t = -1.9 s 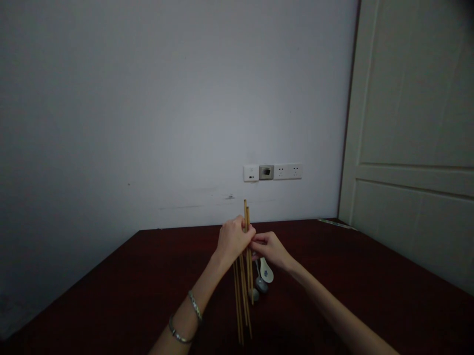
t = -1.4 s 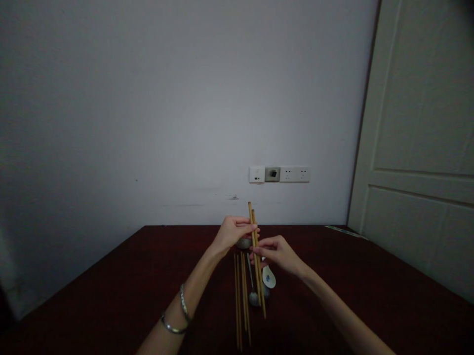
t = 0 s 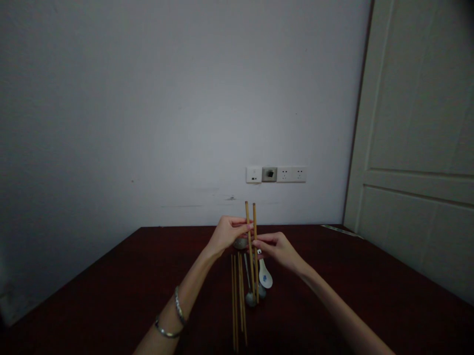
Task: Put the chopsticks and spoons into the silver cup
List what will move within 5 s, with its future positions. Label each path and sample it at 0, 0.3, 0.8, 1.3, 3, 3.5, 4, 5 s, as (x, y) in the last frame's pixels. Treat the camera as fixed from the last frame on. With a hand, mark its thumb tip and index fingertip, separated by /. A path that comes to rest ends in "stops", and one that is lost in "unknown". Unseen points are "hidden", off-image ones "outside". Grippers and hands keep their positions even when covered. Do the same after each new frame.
pair of light wooden chopsticks: (253, 252) (254, 252) (254, 253) (254, 253) (253, 256) (248, 254) (247, 251) (241, 193)
left hand: (254, 226)/(256, 225) (256, 227)/(257, 228) (259, 229)/(257, 234) (258, 230)/(255, 235) (257, 236)/(255, 242) unknown
right hand: (255, 244)/(245, 242) (255, 244)/(245, 242) (254, 244)/(245, 243) (253, 244)/(245, 245) (255, 218)/(252, 211) (251, 218)/(250, 210) (249, 220)/(250, 217) (241, 172)/(243, 170)

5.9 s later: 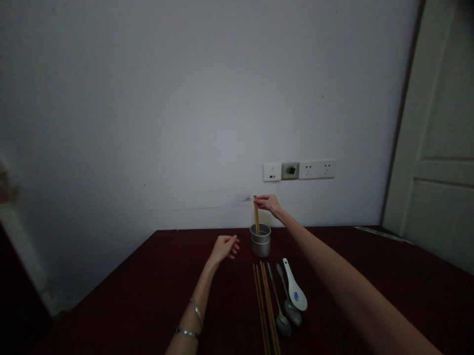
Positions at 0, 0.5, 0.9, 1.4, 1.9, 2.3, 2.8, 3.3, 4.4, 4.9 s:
pair of darker brown wooden chopsticks: (261, 308) (261, 308) (261, 308) (261, 308) (261, 308) (261, 308) (261, 308) (261, 308) (261, 310) (255, 285)
left hand: (237, 235)/(239, 243) (238, 236)/(239, 244) (238, 236)/(240, 245) (239, 239)/(241, 247) (245, 243)/(247, 249) (244, 256)/(239, 264) (256, 274)/(249, 281) (262, 290)/(258, 295) (266, 290)/(260, 285) (260, 262)/(251, 260)
right hand: (254, 201)/(256, 200) (255, 203)/(256, 201) (255, 204)/(255, 203) (258, 207)/(258, 207) (304, 245)/(300, 241) (322, 279)/(319, 262) (324, 281)/(319, 267) stops

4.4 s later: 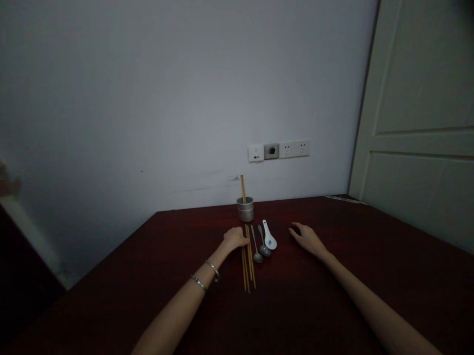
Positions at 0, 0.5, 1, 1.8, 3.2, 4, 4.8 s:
pair of darker brown wooden chopsticks: (245, 258) (239, 239) (249, 221) (250, 216) (249, 218) (248, 219) (252, 222)
left hand: (247, 242)/(243, 240) (241, 221)/(235, 221) (251, 202)/(248, 204) (250, 200)/(248, 206) (251, 195)/(251, 196) (249, 197)/(252, 196) (254, 200)/(258, 197)
right hand: (290, 230)/(291, 223) (290, 230)/(290, 224) (290, 231)/(288, 223) (249, 215)/(244, 210) (248, 215)/(241, 218) (255, 178)/(251, 173) (253, 184)/(251, 182)

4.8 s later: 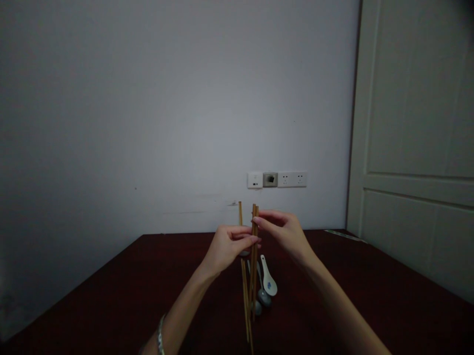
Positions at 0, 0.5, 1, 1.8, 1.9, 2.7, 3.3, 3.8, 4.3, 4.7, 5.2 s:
pair of darker brown wooden chopsticks: (254, 263) (254, 261) (255, 259) (255, 259) (255, 259) (255, 260) (255, 261) (254, 261) (254, 262) (251, 259) (246, 221)
left hand: (257, 238)/(261, 233) (259, 237)/(262, 235) (259, 237)/(262, 232) (259, 237)/(262, 235) (259, 238)/(263, 235) (260, 239)/(264, 240) (259, 241)/(262, 243) (257, 239)/(262, 240) (258, 241)/(261, 245) (256, 242)/(259, 244) (233, 233)/(233, 235)
right hand: (257, 220)/(254, 216) (258, 220)/(254, 216) (258, 219)/(254, 214) (260, 219)/(255, 214) (260, 218)/(255, 213) (260, 220)/(255, 206) (258, 222)/(254, 207) (257, 221)/(254, 214) (255, 222)/(254, 224) (254, 224)/(252, 225) (248, 194)/(247, 194)

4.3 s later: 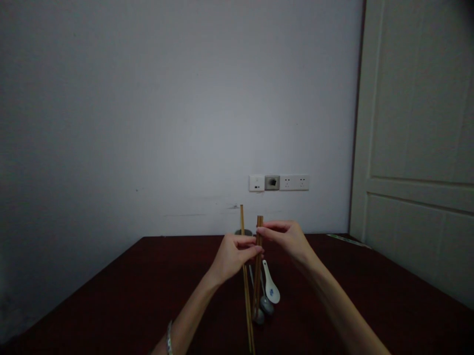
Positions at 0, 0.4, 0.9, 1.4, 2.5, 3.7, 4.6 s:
pair of darker brown wooden chopsticks: (258, 270) (253, 264) (245, 222) (248, 201) (244, 222) stops
left hand: (262, 249)/(266, 253) (260, 250)/(263, 251) (235, 239)/(235, 240) (220, 256)/(219, 261) stops
right hand: (259, 230)/(258, 231) (257, 231)/(256, 231) (251, 198)/(250, 199) (251, 182)/(252, 183) (244, 207)/(245, 208) (244, 210)/(245, 211) (254, 219)/(254, 218)

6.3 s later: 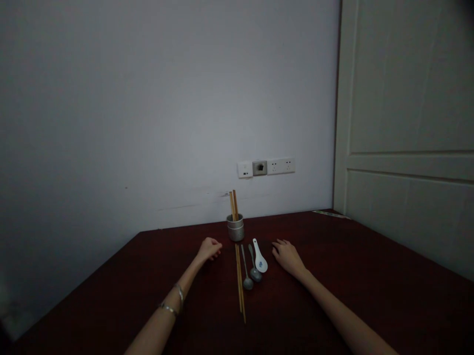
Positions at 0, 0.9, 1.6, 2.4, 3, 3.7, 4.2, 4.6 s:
pair of golden wooden chopsticks: (240, 280) (239, 279) (236, 262) (242, 255) (244, 257) (245, 252) stops
left hand: (222, 247)/(221, 249) (242, 254)/(237, 254) (236, 234)/(233, 238) (241, 223)/(238, 228) (241, 224)/(238, 230) (242, 222)/(242, 224) stops
right hand: (274, 248)/(273, 244) (275, 248)/(273, 243) (275, 249)/(273, 244) (264, 235)/(259, 235) (237, 255)/(235, 254) (241, 252)/(237, 253) stops

